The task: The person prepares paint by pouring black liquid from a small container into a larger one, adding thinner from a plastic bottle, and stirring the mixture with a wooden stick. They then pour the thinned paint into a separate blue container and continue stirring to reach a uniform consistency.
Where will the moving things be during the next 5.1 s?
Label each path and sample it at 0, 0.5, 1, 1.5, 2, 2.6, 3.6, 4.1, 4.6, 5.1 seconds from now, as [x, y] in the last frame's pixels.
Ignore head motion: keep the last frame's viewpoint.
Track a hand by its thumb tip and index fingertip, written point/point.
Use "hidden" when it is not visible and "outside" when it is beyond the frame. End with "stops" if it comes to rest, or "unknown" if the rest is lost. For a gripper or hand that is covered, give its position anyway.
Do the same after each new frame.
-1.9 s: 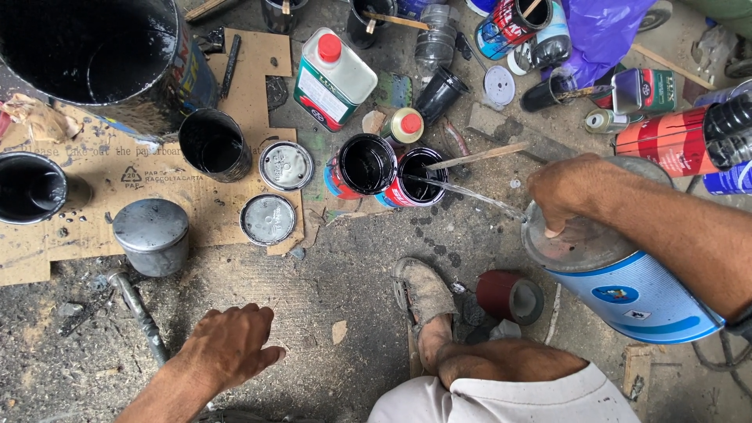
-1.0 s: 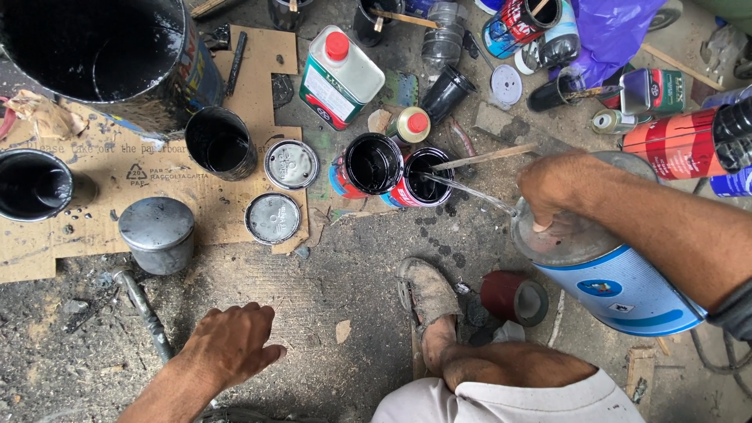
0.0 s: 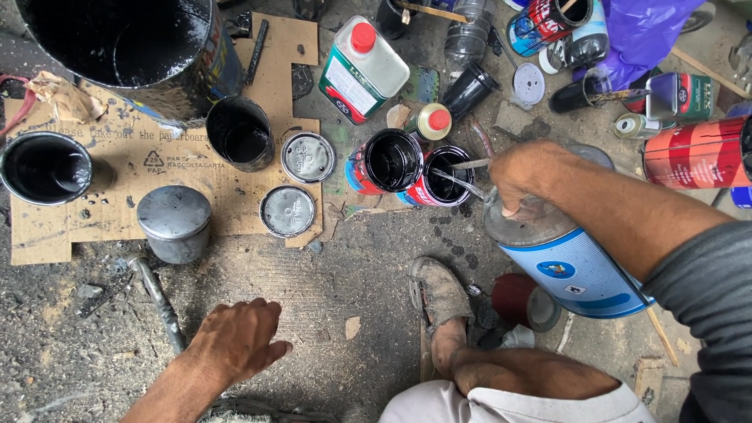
large blue-labelled thinner can: [566, 242] [562, 239] [559, 237] [562, 237] [562, 238] [560, 235] [552, 232] [543, 216] [573, 194] [584, 186]
left hand: [288, 348]/[264, 331] [285, 347]/[264, 330] [285, 347]/[264, 332] [282, 346]/[261, 330] [281, 346]/[259, 330] [282, 347]/[259, 328] [280, 345]/[258, 330] [285, 343]/[264, 334] [299, 336]/[278, 323] [300, 339]/[278, 328]
right hand: [512, 216]/[506, 176] [506, 214]/[504, 175] [504, 212]/[502, 176] [505, 213]/[506, 180] [504, 213]/[505, 179] [503, 211]/[503, 177] [501, 212]/[498, 176] [511, 208]/[529, 194] [596, 212]/[590, 174] [543, 178]/[586, 129]

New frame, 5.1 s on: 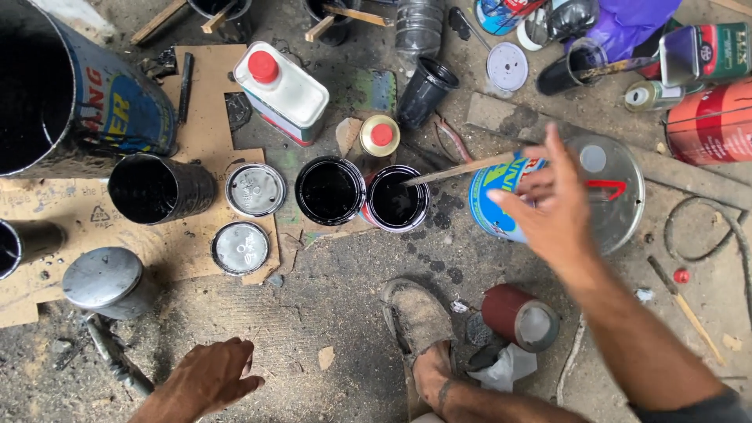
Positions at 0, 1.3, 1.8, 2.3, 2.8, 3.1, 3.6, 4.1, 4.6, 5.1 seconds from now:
wooden stirring stick: [461, 169] [452, 193] [449, 191] [446, 175] [450, 191] [452, 191] [448, 175] [451, 189] [456, 171] [451, 178]
left hand: [262, 380]/[240, 369] [244, 385]/[224, 376] [246, 383]/[227, 374] [245, 383]/[225, 375] [242, 381]/[221, 373] stops
right hand: [499, 198]/[543, 137] [419, 203]/[416, 202] [411, 207]/[406, 201] [405, 197]/[401, 190] [411, 206]/[406, 205] [411, 206]/[409, 207] [406, 200]/[397, 193] [409, 210]/[405, 205] [412, 193]/[406, 190] [406, 201]/[397, 197]

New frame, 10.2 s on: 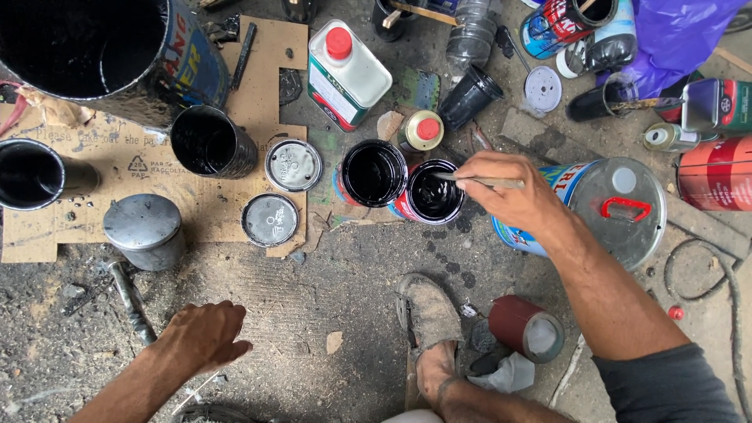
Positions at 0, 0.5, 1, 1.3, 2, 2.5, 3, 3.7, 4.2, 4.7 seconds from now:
wooden stirring stick: [477, 180] [482, 197] [478, 187] [475, 190] [517, 193] [594, 189] [423, 168] [336, 138] stops
right hand: [458, 187]/[454, 182] [465, 201]/[460, 198] [457, 192]/[453, 188] [454, 196]/[446, 191] [494, 196]/[488, 193] [599, 180]/[597, 174] [407, 182]/[414, 172] [417, 235]/[474, 179] [417, 222]/[469, 178] [416, 213]/[470, 160]

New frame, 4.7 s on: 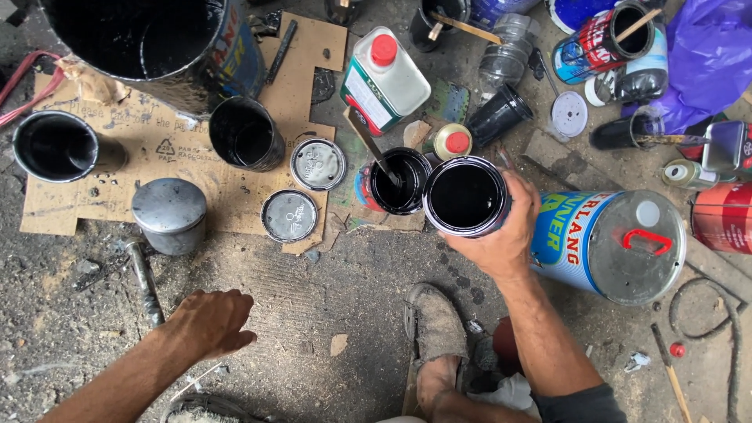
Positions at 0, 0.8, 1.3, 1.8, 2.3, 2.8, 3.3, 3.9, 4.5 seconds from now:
wooden stirring stick: [371, 146] [371, 146] [371, 146] [371, 146] [371, 146] [378, 145] [401, 192] [512, 232] [465, 252]
small red and blue paint can: [466, 199] [465, 189] [472, 187] [476, 186] [465, 184] [487, 193] [476, 204] [468, 202] [464, 209]
left hand: [251, 337]/[235, 319] [250, 337]/[233, 319] [249, 337]/[234, 318] [250, 336]/[235, 319] [291, 314]/[277, 304] [393, 152]/[385, 150] [429, 196]/[428, 179] [509, 243]/[508, 235] [392, 233]/[362, 207]
right hand: [441, 224]/[503, 176] [450, 213]/[492, 156] [463, 216]/[494, 154] [460, 210]/[487, 149] [453, 214]/[482, 147] [465, 237]/[527, 167] [461, 236]/[514, 181] [454, 223]/[497, 181] [472, 262]/[490, 230]

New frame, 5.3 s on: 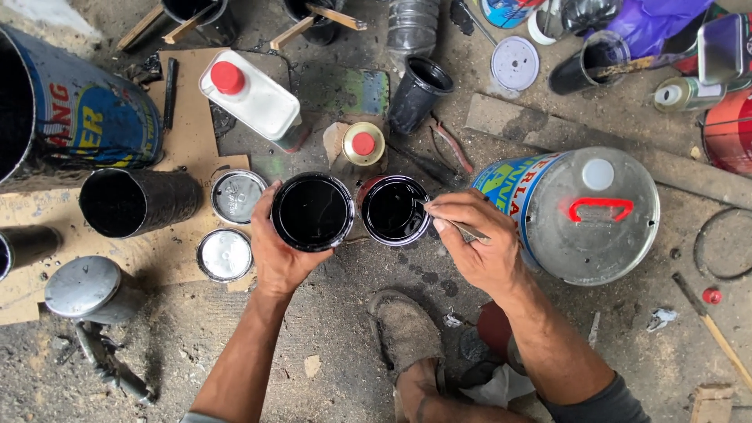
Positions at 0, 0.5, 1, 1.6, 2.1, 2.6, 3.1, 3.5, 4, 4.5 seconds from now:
wooden stirring stick: [452, 221] [470, 225] [477, 226] [480, 225] [479, 226] [480, 227] [481, 228] [480, 227] [478, 224] [459, 193]
small red and blue paint can: [313, 213] [332, 218] [332, 217] [321, 218] [313, 219] [314, 218] [316, 217] [320, 215] [322, 213] [331, 214]
left hand: [339, 244]/[274, 192] [360, 252]/[298, 198] [367, 252]/[311, 195] [341, 244]/[317, 197] [341, 246]/[319, 198] [361, 247]/[325, 200] [361, 244]/[335, 202] [361, 236]/[345, 202] [369, 238]/[346, 200] [355, 258]/[296, 192]
right hand: [439, 218]/[429, 216] [453, 220]/[445, 215] [460, 220]/[453, 213] [462, 219]/[454, 212] [460, 219]/[453, 212] [462, 220]/[453, 213] [461, 220]/[453, 213] [460, 219]/[452, 212] [458, 218]/[450, 211] [451, 194]/[450, 179]

